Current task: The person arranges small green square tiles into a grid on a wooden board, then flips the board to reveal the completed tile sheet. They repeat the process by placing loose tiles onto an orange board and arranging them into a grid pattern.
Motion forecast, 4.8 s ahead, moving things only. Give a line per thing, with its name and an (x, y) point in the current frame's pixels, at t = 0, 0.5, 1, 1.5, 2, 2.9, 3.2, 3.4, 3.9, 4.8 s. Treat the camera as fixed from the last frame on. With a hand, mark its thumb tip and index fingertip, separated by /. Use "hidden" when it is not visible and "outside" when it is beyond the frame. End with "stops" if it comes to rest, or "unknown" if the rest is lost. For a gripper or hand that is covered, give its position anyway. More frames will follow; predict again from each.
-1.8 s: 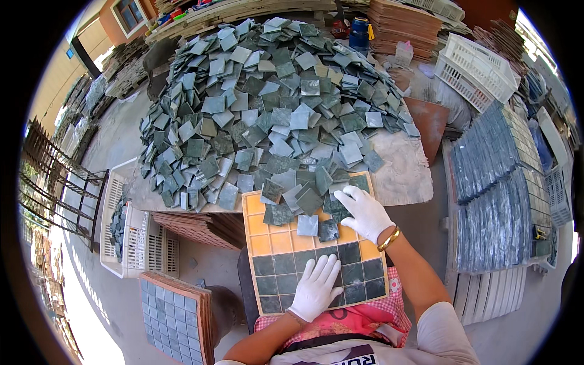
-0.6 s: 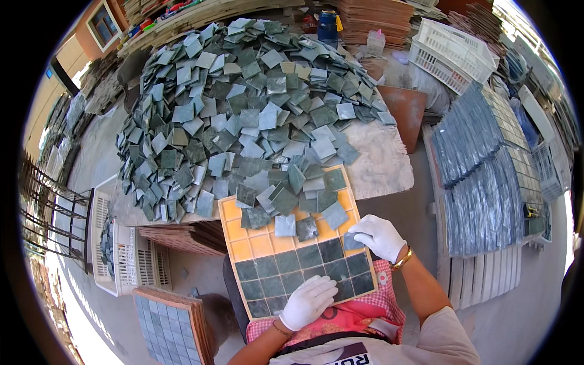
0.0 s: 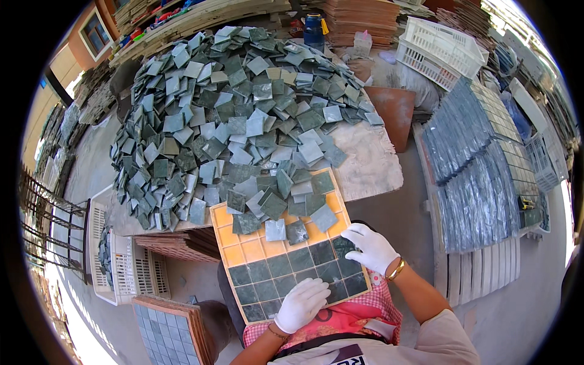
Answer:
gray-green square tile: (323, 218) (323, 218) (342, 202) (336, 225) stops
mottled dark green square tile: (297, 232) (297, 232) (297, 232) (307, 236) (296, 230) (274, 225) (277, 229) (273, 237) (275, 225) (281, 227)
pale gray-green square tile: (275, 230) (275, 230) (274, 229) (274, 227) (274, 227) (275, 236) hidden hidden hidden (272, 245)
left hand: (324, 301)/(328, 291) (312, 286)/(298, 259) (305, 245)/(294, 223) (313, 249)/(300, 226) (287, 231)/(295, 225) (286, 243)/(261, 214) (277, 241)/(263, 216) (272, 248)/(262, 227) (257, 248)/(247, 234) (264, 261)/(256, 247)
right hand: (348, 256)/(344, 237) (337, 243)/(340, 221) (343, 214)/(339, 195) (338, 223)/(336, 216) (335, 222)/(332, 205) (314, 241)/(312, 224) (289, 237)/(287, 210) (287, 245)/(279, 219) (290, 232)/(283, 218) (289, 233)/(287, 224)

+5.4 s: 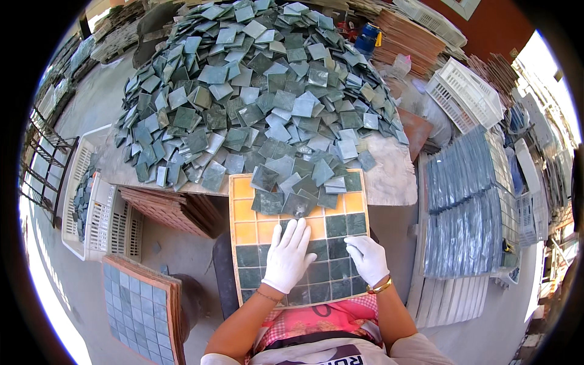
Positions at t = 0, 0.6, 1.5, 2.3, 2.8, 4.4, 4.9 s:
left hand: (312, 258)/(306, 228) (312, 305)/(313, 275) (321, 312)/(332, 293) (299, 304)/(303, 282) (302, 303)/(305, 282) (169, 262)/(177, 254) (198, 284)/(203, 278)
right hand: (348, 248)/(347, 240) (341, 286)/(338, 276) (365, 263)/(364, 256) (340, 242)/(337, 238) (336, 252)/(336, 243) (326, 220)/(329, 211) (307, 213)/(310, 204)

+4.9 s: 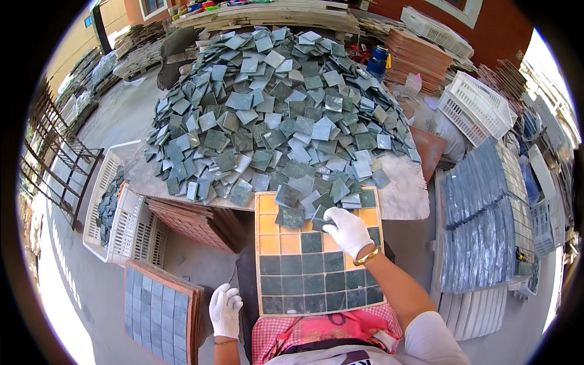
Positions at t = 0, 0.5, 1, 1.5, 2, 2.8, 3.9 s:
green square tile: (321, 224) (353, 260) (354, 259) (355, 259) (356, 259) (356, 259) hidden
green square tile: hidden (325, 217) (325, 217) (325, 217) (337, 235) (335, 241) hidden
green square tile: (290, 217) (290, 217) (290, 217) (290, 217) (290, 217) (290, 217) (271, 247)
left hand: (221, 289)/(227, 284) (232, 284)/(237, 280) (284, 292)/(286, 282) (327, 305)/(328, 282) (322, 301)/(325, 285) (313, 267)/(307, 241) (274, 259)/(269, 236)
right hand: (327, 227)/(330, 219) (357, 260)/(357, 251) (343, 263)/(342, 249) (330, 231)/(335, 214) (339, 232)/(334, 223) (336, 219)/(338, 205) (302, 256)/(298, 234)

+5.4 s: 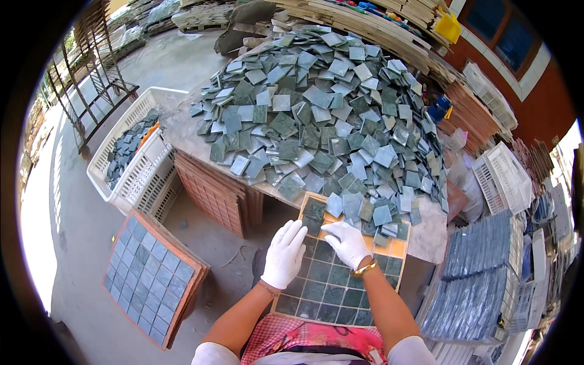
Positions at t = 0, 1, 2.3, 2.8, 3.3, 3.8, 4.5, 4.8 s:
gray-green square tile: (314, 210) hidden (186, 165) hidden hidden hidden hidden hidden
gray-green square tile: hidden (350, 230) (350, 230) (344, 231) (321, 250) (322, 252) (323, 255) hidden
gray-green square tile: hidden hidden hidden hidden (349, 225) (346, 211) (327, 240) (330, 237)
left hand: (303, 247)/(306, 231) (314, 238)/(321, 223) (188, 180)/(191, 174) (290, 236)/(291, 221) (301, 255)/(305, 239) (325, 266)/(326, 244) (311, 253)/(312, 236) (327, 247)/(329, 234)
right hand: (326, 239)/(325, 231) (322, 258)/(331, 242) (350, 260)/(347, 252) (338, 238)/(348, 227) (323, 258)/(322, 244) (347, 221)/(357, 200) (342, 224)/(341, 216) (352, 242)/(355, 230)

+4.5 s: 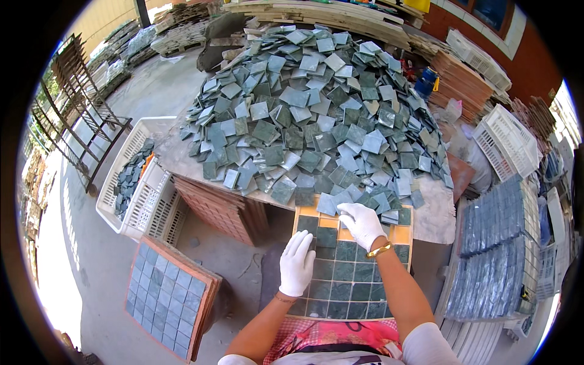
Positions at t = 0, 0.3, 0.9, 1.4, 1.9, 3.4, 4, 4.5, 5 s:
green square tile: hidden (350, 218) (360, 213) (344, 230) (350, 231) stops
pale gray-green square tile: hidden hidden hidden (384, 216) hidden (394, 233) (393, 251) (373, 278) (189, 193)
left hand: (313, 252)/(311, 235) (328, 244)/(328, 231) (330, 270)/(331, 244) (321, 263)/(334, 247) (342, 253)/(340, 222) (353, 245)/(357, 222) (372, 250)/(378, 230) (349, 262)/(373, 265) (188, 200)/(197, 193)
right hand: (339, 220)/(338, 212) (353, 235)/(354, 224) (357, 208)/(356, 203) (345, 239)/(344, 232) (372, 224)/(377, 209) (386, 244)/(390, 227) (404, 259)/(387, 241) (374, 280)/(380, 268) (391, 277)/(389, 267)

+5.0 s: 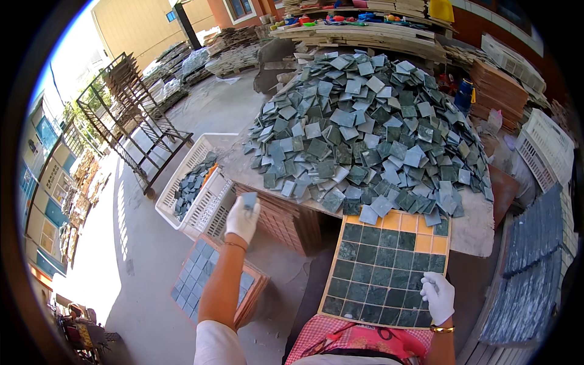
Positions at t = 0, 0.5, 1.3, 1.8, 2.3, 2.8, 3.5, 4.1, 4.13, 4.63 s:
green square tile: hidden (430, 219) (417, 245) (418, 243) (418, 243) (418, 243) hidden hidden hidden hidden
green square tile: hidden hidden hidden (445, 213) (437, 242) (431, 246) (435, 249) hidden hidden hidden
green square tile: hidden hidden hidden hidden hidden hidden (408, 202) (405, 228) (407, 228) (408, 224)
left hand: (248, 206)/(256, 200) (345, 222)/(350, 217) (400, 246)/(403, 233) (413, 272)/(417, 245) (409, 288)/(414, 262) (415, 276)/(420, 251) (418, 215)/(412, 191) (405, 240)/(402, 219) (406, 240)/(402, 218) (407, 243)/(409, 226)
right hand: (425, 284)/(424, 274) (426, 226)/(437, 218) (421, 245)/(419, 236) (444, 220)/(445, 211) (441, 238)/(439, 232) (430, 256)/(432, 245) (425, 232)/(427, 213) (420, 236)/(426, 221) (421, 237)/(428, 222) (420, 225)/(422, 208)

